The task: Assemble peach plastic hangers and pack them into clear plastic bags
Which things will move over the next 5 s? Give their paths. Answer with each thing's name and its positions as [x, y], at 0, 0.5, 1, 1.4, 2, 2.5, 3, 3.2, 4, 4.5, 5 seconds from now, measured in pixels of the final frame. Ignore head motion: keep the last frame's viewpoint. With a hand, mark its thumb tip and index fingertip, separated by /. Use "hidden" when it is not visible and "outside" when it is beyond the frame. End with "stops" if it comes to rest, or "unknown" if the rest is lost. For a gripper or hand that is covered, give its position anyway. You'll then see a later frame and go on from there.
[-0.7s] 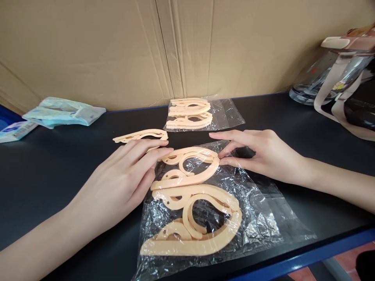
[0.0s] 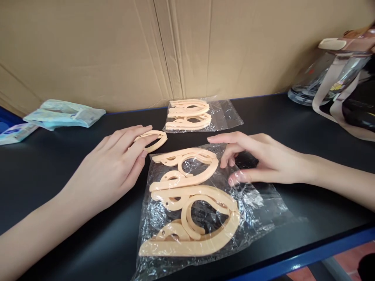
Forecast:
peach folding hanger: [144, 140] [144, 140] [144, 140] [145, 141] [141, 144] [140, 136] [197, 198] [196, 196] [265, 128] [257, 160] [227, 175]
left hand: [146, 152]/[156, 136] [153, 156]/[159, 138] [144, 149]/[151, 135] [144, 148]/[145, 135] [148, 152]/[136, 132] [148, 148]/[131, 116] [194, 227]/[207, 168] [197, 227]/[205, 163] [169, 170]/[167, 140] [169, 170]/[170, 142] [169, 170]/[171, 143]
right hand: [227, 179]/[207, 142] [226, 205]/[197, 152] [230, 208]/[198, 155] [232, 204]/[199, 151] [245, 136]/[225, 123] [236, 150]/[221, 136] [215, 218]/[199, 183] [210, 226]/[194, 174] [269, 137]/[244, 111] [273, 168]/[233, 138] [255, 192]/[217, 140]

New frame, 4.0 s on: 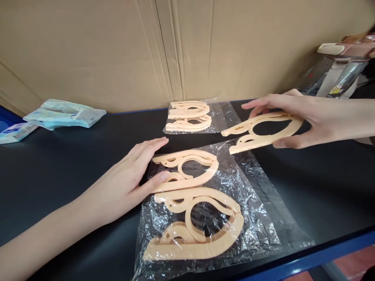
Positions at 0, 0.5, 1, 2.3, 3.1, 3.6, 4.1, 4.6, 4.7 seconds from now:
peach folding hanger: [265, 130] [257, 162] [227, 177] [189, 188] [204, 182] [209, 184] [201, 180] [202, 176] [197, 176]
clear plastic bag: [216, 212] [215, 211] [216, 212] [217, 213] [226, 204] [233, 206] [223, 203] [202, 184] [197, 188]
bunch of peach folding hangers: [193, 203] [193, 203] [193, 203] [193, 203] [205, 202] [211, 205] [202, 190] [204, 183] [200, 186]
left hand: [169, 171]/[168, 141] [169, 171]/[170, 143] [169, 172]/[171, 144] [178, 208]/[191, 168] [228, 268]/[240, 210] [238, 277]/[249, 213] [238, 239]/[266, 208] [273, 247]/[254, 254] [231, 244]/[234, 249]
right hand: [269, 140]/[244, 114] [273, 171]/[234, 140] [255, 195]/[218, 142] [227, 189]/[204, 154] [245, 151]/[242, 151] [220, 149]/[226, 151] [215, 151]/[218, 153] stops

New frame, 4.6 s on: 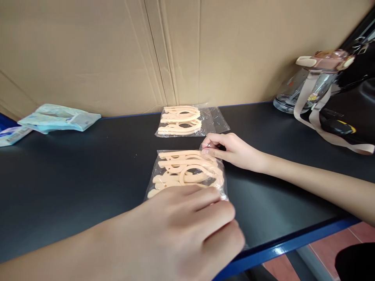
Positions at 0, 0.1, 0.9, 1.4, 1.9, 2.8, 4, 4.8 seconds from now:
peach folding hanger: [189, 176] [184, 176] [181, 168] [181, 171] [195, 185] [211, 186] [179, 117] [185, 122]
clear plastic bag: [189, 183] [184, 187] [181, 187] [180, 186] [196, 194] [209, 198] [175, 120] [191, 116]
bunch of peach folding hangers: [187, 181] [184, 184] [182, 182] [181, 183] [196, 188] [208, 195] [174, 120] [183, 118]
left hand: [233, 230]/[227, 242] [203, 231]/[211, 239] [191, 218]/[204, 206] [192, 231]/[208, 186] [205, 243]/[224, 208] [216, 124]/[229, 128] [161, 140]/[152, 119] [163, 143]/[158, 119]
right hand: [203, 151]/[206, 154] [202, 151]/[206, 153] [207, 149]/[210, 154] [200, 157]/[207, 159] [203, 166]/[200, 171] [216, 163]/[211, 163] [186, 107]/[190, 108] [195, 74]/[197, 84]

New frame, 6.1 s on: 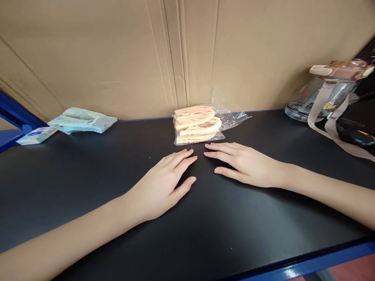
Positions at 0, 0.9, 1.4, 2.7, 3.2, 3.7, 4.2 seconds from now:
peach folding hanger: [199, 127] [199, 127] [199, 127] [188, 181] [201, 193] [198, 217] [198, 217]
clear plastic bag: [205, 123] [205, 123] [205, 123] [200, 184] [229, 181] [267, 178] [318, 173]
bunch of peach folding hangers: [197, 123] [197, 123] [197, 123] [192, 186] [211, 199] [207, 204] [207, 204]
left hand: [195, 178]/[196, 159] [194, 177]/[196, 158] [177, 136]/[181, 123] [175, 156]/[175, 152] unknown

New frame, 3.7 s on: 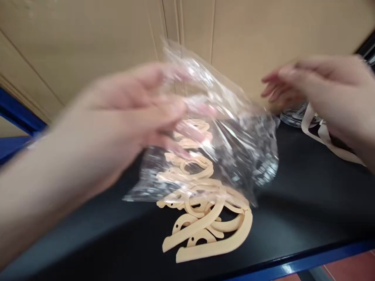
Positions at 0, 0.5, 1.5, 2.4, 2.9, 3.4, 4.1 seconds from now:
clear plastic bag: [256, 181] [299, 177] [271, 133] stops
clear plastic bag: [199, 133] [199, 133] [202, 134] [200, 151] [192, 150] [182, 148] [272, 126]
bunch of peach folding hangers: [191, 133] [191, 133] [194, 134] [195, 150] [188, 168] stops
right hand: [267, 84]/[254, 99] [255, 113]/[265, 114] [217, 117]/[221, 115] [208, 129]/[204, 130] [197, 154]/[193, 150] [221, 107]/[211, 113] [211, 137]/[212, 135]

